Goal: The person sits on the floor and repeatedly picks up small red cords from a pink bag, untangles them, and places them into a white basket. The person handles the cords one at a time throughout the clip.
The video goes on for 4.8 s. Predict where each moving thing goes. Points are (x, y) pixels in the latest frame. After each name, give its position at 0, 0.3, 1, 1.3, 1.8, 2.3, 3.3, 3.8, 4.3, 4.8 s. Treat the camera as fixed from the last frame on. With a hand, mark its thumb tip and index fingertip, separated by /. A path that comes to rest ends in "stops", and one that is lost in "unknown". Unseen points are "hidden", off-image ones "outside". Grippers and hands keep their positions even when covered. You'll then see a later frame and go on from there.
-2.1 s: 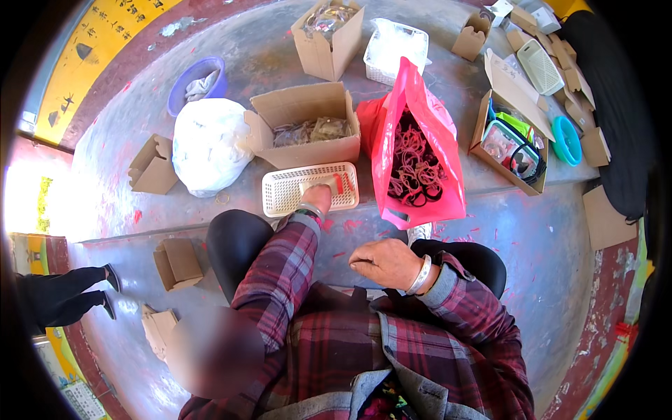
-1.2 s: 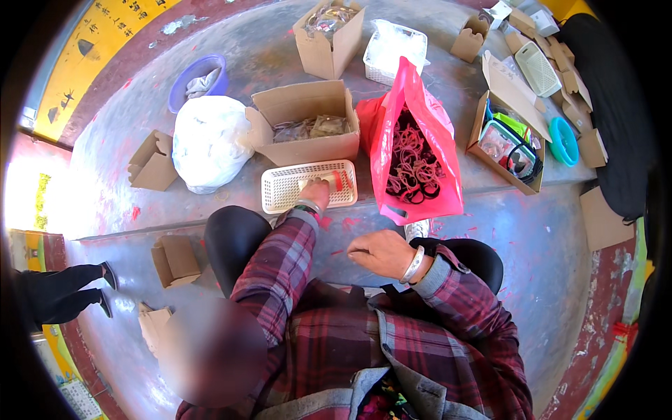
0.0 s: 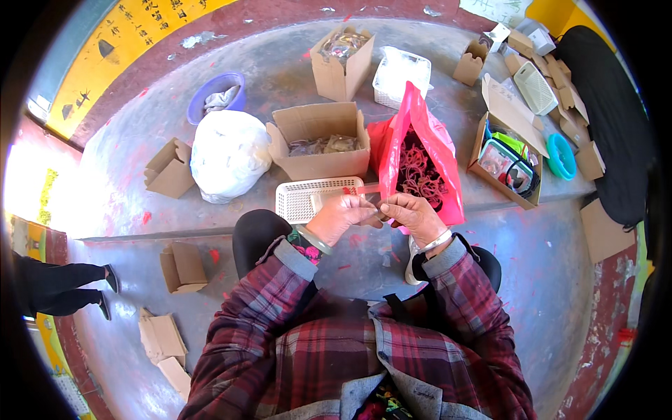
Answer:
small clear plastic pouch with red strip: (366, 203) (380, 204) (377, 205) (378, 205) (376, 207) (374, 207) (368, 200) (369, 199) (372, 212) (376, 218)
left hand: (374, 210)/(380, 214) (373, 203)/(377, 204) (372, 201)/(376, 206) (372, 200)/(375, 201) (369, 200)/(374, 201) (376, 206)/(383, 204) (373, 202)/(381, 203) (372, 204)/(375, 202) (378, 215)/(379, 211) (382, 227)/(383, 223)
right hand: (386, 208)/(382, 207) (390, 205)/(388, 208) (386, 205)/(383, 205) (386, 205)/(385, 205) (382, 212)/(381, 214) (378, 217)/(376, 219) (371, 224)/(368, 222) (389, 206)/(391, 192) (382, 211)/(382, 207) (384, 218)/(383, 211)

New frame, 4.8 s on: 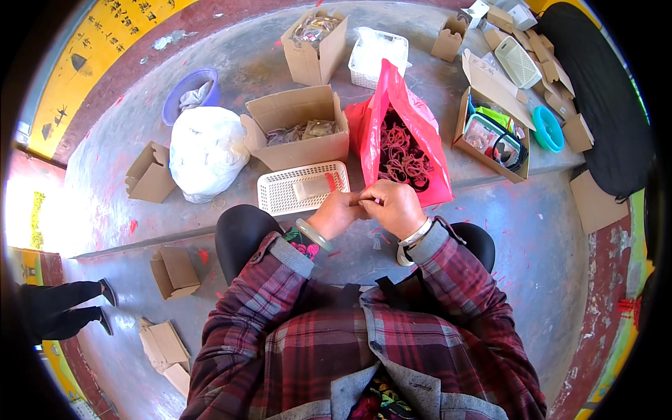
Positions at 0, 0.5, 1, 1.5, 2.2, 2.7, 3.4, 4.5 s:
left hand: (367, 212)/(368, 207) (369, 218)/(373, 212) (368, 227)/(370, 218) (371, 233)/(375, 218) (369, 230)/(371, 216) (370, 228)/(371, 215) (368, 218)/(368, 209) (364, 204)/(371, 192)
right hand: (368, 203)/(366, 195) (367, 209)/(367, 207) (368, 218)/(368, 220) (368, 225)/(369, 225) (366, 225)/(364, 225) (366, 225)/(366, 227) (369, 213)/(360, 208) (371, 204)/(371, 202)

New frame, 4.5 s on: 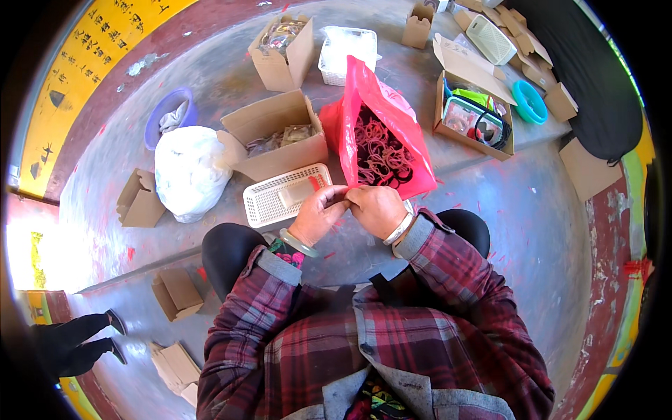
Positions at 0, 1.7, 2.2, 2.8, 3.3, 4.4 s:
small clear plastic pouch with red strip: (343, 198) (329, 189) (332, 189) stops
left hand: (346, 203)/(352, 189) (320, 181)/(326, 178) (331, 186)/(336, 186) (328, 190)/(331, 189) (332, 190)/(335, 190) (335, 192)/(339, 192)
right hand: (353, 201)/(354, 200) (397, 150)/(393, 136) (381, 152)/(385, 138) (379, 136)/(367, 130) (385, 134)/(379, 132) (392, 126)/(390, 122)

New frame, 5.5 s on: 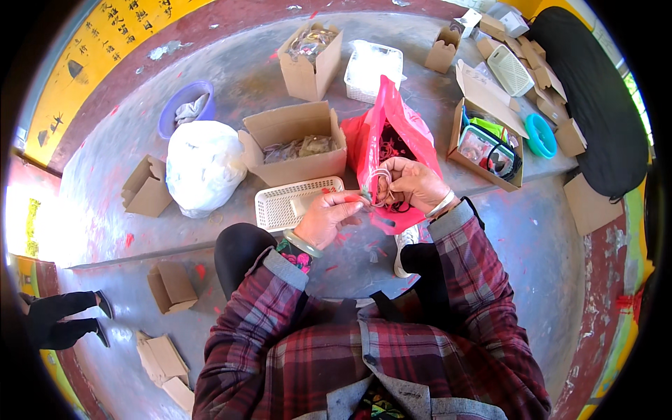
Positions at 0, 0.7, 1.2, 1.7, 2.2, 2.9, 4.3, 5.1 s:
small clear plastic pouch with red strip: (354, 204) (356, 210) (351, 214) (354, 212) (355, 219) (357, 214) (360, 215) (362, 216)
pink cord bracelet with green beads: (380, 188) (379, 183) (360, 199) (362, 201) (362, 201) (362, 206) (362, 214) (363, 212)
left hand: (356, 204)/(364, 201) (356, 206)/(364, 206) (354, 213)/(356, 213) (351, 210)/(356, 211) (354, 209)/(359, 213) (355, 204)/(363, 204) stops
right hand: (388, 185)/(380, 176) (371, 193)/(371, 186) (361, 205)/(360, 197) (366, 199)/(365, 197) (364, 206)/(364, 200) (366, 209)/(363, 202) (380, 208)/(370, 199) (373, 199)/(371, 195)

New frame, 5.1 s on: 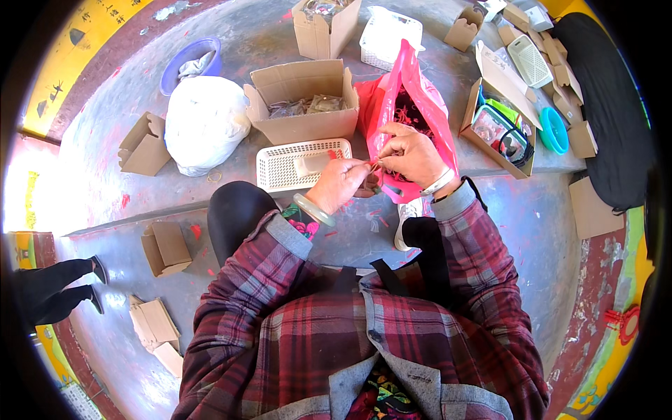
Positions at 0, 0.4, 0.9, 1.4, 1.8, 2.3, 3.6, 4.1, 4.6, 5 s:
left hand: (368, 164)/(378, 171) (368, 165)/(378, 174) (359, 160)/(370, 164) (363, 164)/(377, 169) (364, 164)/(377, 171) (356, 155)/(369, 159) (365, 163)/(373, 170) (364, 164)/(373, 171) (373, 169)/(381, 164) (365, 163)/(372, 157)
right hand: (384, 163)/(382, 159) (382, 172)/(377, 168) (384, 167)/(379, 158) (384, 176)/(381, 171) (383, 182)/(380, 175) (377, 170)/(376, 162) (379, 197)/(368, 187) (379, 196)/(373, 188) (385, 179)/(382, 172) (380, 159)/(381, 155)

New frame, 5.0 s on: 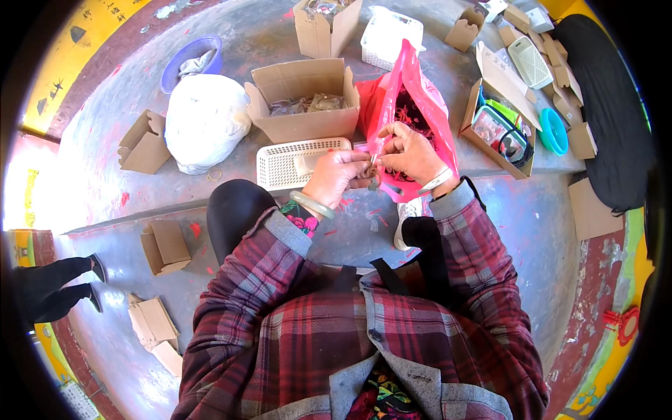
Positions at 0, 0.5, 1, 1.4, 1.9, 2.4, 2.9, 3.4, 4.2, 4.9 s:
small clear plastic pouch with red strip: (371, 169) (366, 166) (353, 151) (354, 151) (359, 155) (361, 156) (368, 155) (372, 153) (363, 160) (363, 162)
pink cord bracelet with green beads: (371, 173) (366, 172) (354, 161) (355, 160) (361, 161) (363, 160) (370, 158) (374, 156) hidden hidden
left hand: (366, 162)/(373, 156) (363, 156)/(371, 156) (344, 140)/(351, 147) (344, 142)/(354, 144) (353, 143)/(362, 147) (351, 146)/(360, 146) (355, 147)/(362, 148) (356, 150)/(365, 146) (366, 164)/(371, 161) (365, 165)/(366, 162)
right hand: (381, 158)/(382, 154) (377, 153)/(376, 154) (369, 162)/(369, 170) (366, 165)/(367, 172) (365, 168)/(363, 175) (374, 152)/(375, 148) (382, 143)/(377, 145) (383, 142)/(379, 146) (374, 158)/(374, 157) (372, 160)/(377, 160)

